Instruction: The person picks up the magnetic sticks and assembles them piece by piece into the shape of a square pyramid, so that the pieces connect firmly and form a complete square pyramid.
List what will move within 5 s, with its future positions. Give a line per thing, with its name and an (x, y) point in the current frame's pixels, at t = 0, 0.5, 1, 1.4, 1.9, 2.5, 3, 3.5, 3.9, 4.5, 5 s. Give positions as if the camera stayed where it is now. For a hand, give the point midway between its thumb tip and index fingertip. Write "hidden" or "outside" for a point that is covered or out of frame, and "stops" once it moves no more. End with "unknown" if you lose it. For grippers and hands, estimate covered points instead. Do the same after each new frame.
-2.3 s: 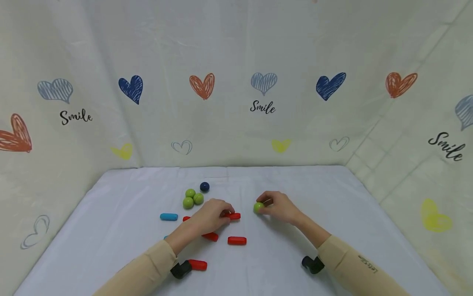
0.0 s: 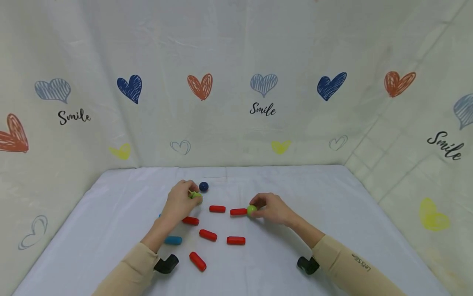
green magnetic ball: (252, 211) (252, 211) (253, 212) (252, 212) (252, 214) (250, 215) (248, 216) (247, 217) (250, 215) (258, 220) (264, 223)
green magnetic ball: hidden (187, 202) (186, 203) (187, 206) (199, 210) (211, 217) (219, 218) (219, 218) (222, 219) (229, 219) (238, 214)
red magnetic stick: (239, 212) (239, 211) (239, 212) (239, 213) (238, 214) (237, 216) (234, 217) (234, 218) (235, 219) (242, 220) (250, 217)
left hand: (205, 196) (195, 199) (194, 203) (195, 205) (208, 210) (220, 217) (228, 218) (229, 218) (233, 219) (231, 214) (225, 209)
right hand: (257, 211) (258, 211) (258, 211) (258, 212) (257, 214) (255, 215) (253, 217) (250, 216) (244, 217) (249, 221) (256, 218)

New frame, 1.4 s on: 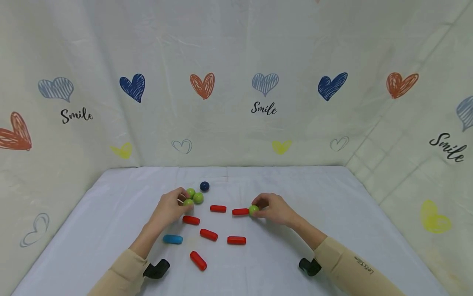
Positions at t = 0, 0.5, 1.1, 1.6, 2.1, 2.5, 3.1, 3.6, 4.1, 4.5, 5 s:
green magnetic ball: (253, 211) (253, 213) (251, 214) (249, 215) (248, 216) (251, 214) (259, 219) (265, 222) (265, 222) (263, 223) (258, 225)
green magnetic ball: (188, 205) (200, 209) (213, 216) (220, 217) (221, 217) (224, 217) (231, 218) (240, 213) (242, 208) (246, 203) (249, 201)
red magnetic stick: (240, 212) (239, 213) (238, 215) (235, 216) (235, 216) (236, 218) (243, 219) (251, 216) (252, 214) (254, 211) (253, 210)
left hand: (196, 204) (209, 208) (221, 216) (229, 217) (231, 217) (234, 218) (233, 213) (226, 208) stops
right hand: (259, 211) (258, 213) (257, 214) (254, 216) (252, 215) (245, 216) (250, 220) (257, 217) (258, 213) (257, 205) (256, 205)

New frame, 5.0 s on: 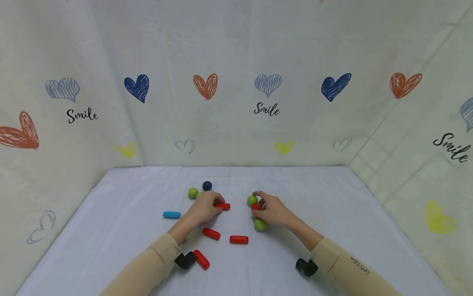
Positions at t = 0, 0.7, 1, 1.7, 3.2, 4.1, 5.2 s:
red magnetic stick: (222, 206) (228, 201) (232, 200) stops
left hand: (230, 207) (236, 202) (240, 202) (242, 202) (218, 192) (200, 188) (200, 191)

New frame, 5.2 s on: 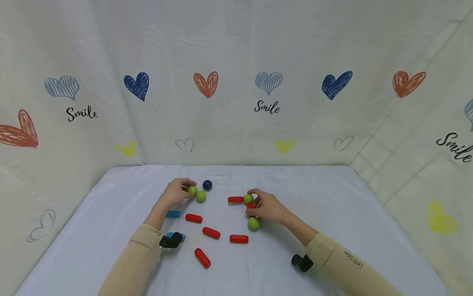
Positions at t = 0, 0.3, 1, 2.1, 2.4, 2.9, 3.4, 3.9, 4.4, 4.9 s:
green magnetic ball: (192, 191) (192, 189) (200, 187) (221, 195) (223, 200) (223, 201) (223, 201) (223, 201) (225, 198) (232, 192)
left hand: (200, 190) (201, 189) (208, 186) (231, 197) (233, 200) (227, 194) (216, 193) (207, 212) (204, 220) (206, 219)

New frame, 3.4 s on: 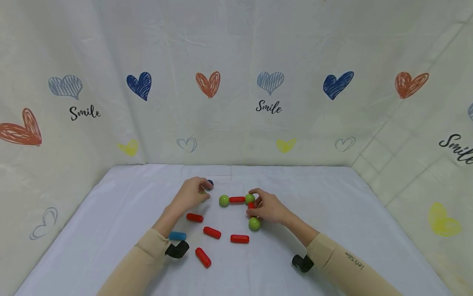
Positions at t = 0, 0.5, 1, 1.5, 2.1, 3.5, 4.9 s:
green magnetic ball: (254, 224) (255, 224) (254, 223) (249, 224) (235, 215) (229, 217) (228, 217)
green magnetic ball: (249, 199) (249, 199) (252, 199) (257, 200) (260, 209) (257, 216) (256, 216)
green magnetic ball: (224, 201) (224, 201) (226, 198) (233, 192) (251, 188) (254, 193) (253, 193)
red magnetic stick: (252, 209) (252, 209) (252, 211) (253, 211) (248, 212) (243, 216) (242, 216)
red magnetic stick: (236, 200) (236, 200) (239, 199) (245, 196) (255, 196) (255, 203) (254, 203)
red magnetic stick: (195, 218) (195, 218) (196, 217) (198, 216) (202, 213) (236, 194) (241, 193)
left hand: (217, 192) (208, 211) (205, 219) (207, 219) (211, 216) (245, 196) (244, 186)
right hand: (254, 204) (254, 204) (256, 199) (261, 200) (265, 202) (262, 196) (259, 196)

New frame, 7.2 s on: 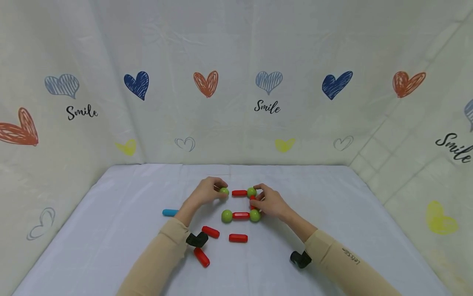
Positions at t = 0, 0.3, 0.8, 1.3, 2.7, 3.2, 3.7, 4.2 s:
red magnetic stick: (211, 232) (211, 232) (211, 232) (211, 232) (212, 231) (213, 211) (222, 197) (227, 201)
left hand: (233, 192) (234, 192) (235, 191) (229, 192) (221, 235) (224, 211) (230, 196) (235, 198)

